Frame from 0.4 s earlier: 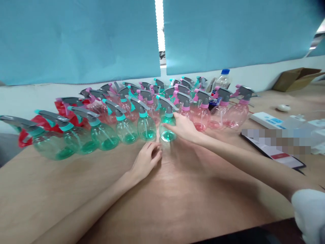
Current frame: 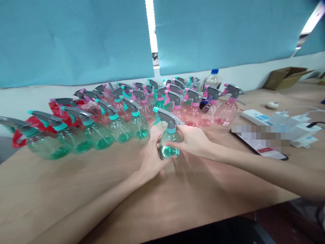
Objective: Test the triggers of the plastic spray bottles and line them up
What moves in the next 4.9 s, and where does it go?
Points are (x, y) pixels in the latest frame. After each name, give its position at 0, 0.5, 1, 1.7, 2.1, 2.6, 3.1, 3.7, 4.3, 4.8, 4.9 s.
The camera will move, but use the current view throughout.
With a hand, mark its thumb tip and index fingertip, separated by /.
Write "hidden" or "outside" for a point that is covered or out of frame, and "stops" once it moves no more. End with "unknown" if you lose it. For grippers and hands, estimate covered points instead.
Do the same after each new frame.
green spray bottle: (170, 138) (189, 144) (191, 134) (187, 129) (187, 129) (188, 130) stops
left hand: (175, 156)/(163, 133) (193, 164)/(187, 136) (172, 157)/(173, 146) stops
right hand: (165, 142)/(173, 134) (179, 139)/(174, 121) (186, 128)/(177, 115) (184, 127)/(174, 114) (183, 125)/(174, 115) (187, 130)/(183, 129) (187, 133)/(184, 130) (185, 135)/(173, 121) stops

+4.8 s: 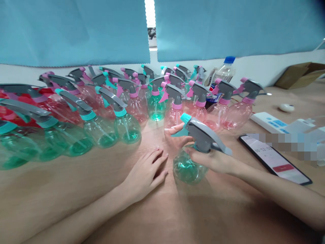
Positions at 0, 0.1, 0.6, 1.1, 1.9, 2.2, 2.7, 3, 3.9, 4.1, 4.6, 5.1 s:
right hand: (187, 151)/(170, 132) (188, 151)/(170, 133) (189, 151)/(180, 145) (190, 148)/(189, 145) (187, 149)/(171, 126) (186, 149)/(173, 124) (186, 149)/(174, 130) (189, 149)/(175, 131) (191, 148)/(189, 142) (190, 147)/(189, 141) (188, 149)/(173, 127) (187, 149)/(174, 124)

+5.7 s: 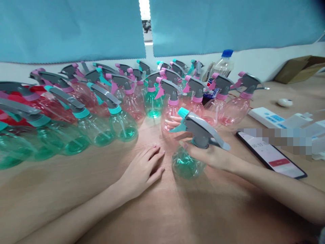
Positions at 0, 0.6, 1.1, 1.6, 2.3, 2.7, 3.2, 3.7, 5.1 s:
right hand: (184, 146)/(171, 121) (185, 145)/(180, 137) (183, 144)/(176, 135) (184, 146)/(169, 125) (182, 145)/(169, 121) (181, 145)/(167, 122) (183, 145)/(166, 125) (184, 143)/(178, 142) (188, 170)/(193, 145)

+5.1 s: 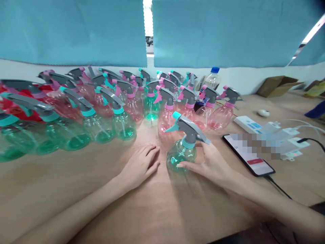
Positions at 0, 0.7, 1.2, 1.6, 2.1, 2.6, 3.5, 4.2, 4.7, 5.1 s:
green spray bottle: (183, 148) (150, 125) (147, 119) stops
pink spray bottle: (168, 115) (168, 115) (168, 115) (168, 115) (168, 115) (168, 120) (193, 160) (190, 149) (188, 145) (187, 142)
left hand: (158, 162)/(160, 151) (138, 177)/(144, 163) (140, 172)/(147, 160) (143, 166)/(149, 156) (158, 159)/(162, 150) (154, 160)/(158, 155) (198, 187)/(190, 153) (169, 176)/(171, 154) (165, 174)/(168, 154) (164, 172)/(168, 155)
right hand: (179, 163)/(185, 143) (144, 134)/(155, 120) (140, 124)/(152, 112) (152, 125)/(158, 116) (163, 116)/(172, 104) (164, 119)/(172, 118) (187, 162)/(186, 139) (188, 142)/(175, 128) unknown

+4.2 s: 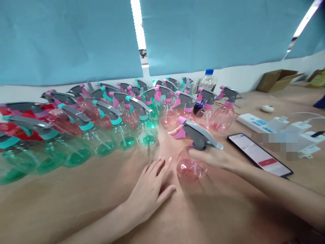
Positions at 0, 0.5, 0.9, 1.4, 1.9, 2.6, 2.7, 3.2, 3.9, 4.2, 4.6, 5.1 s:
pink spray bottle: (193, 155) (188, 150) (184, 145) (185, 146) stops
left hand: (174, 186)/(174, 161) (170, 185)/(172, 163) (169, 183)/(171, 163) stops

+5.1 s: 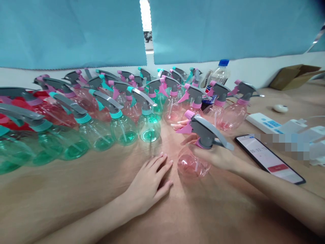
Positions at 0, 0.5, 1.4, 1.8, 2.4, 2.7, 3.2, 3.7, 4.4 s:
right hand: (190, 146)/(177, 130) (192, 147)/(175, 130) (193, 145)/(189, 147) (192, 147)/(176, 126) (192, 147)/(178, 128) (193, 147)/(177, 128) (194, 146)/(183, 139) unknown

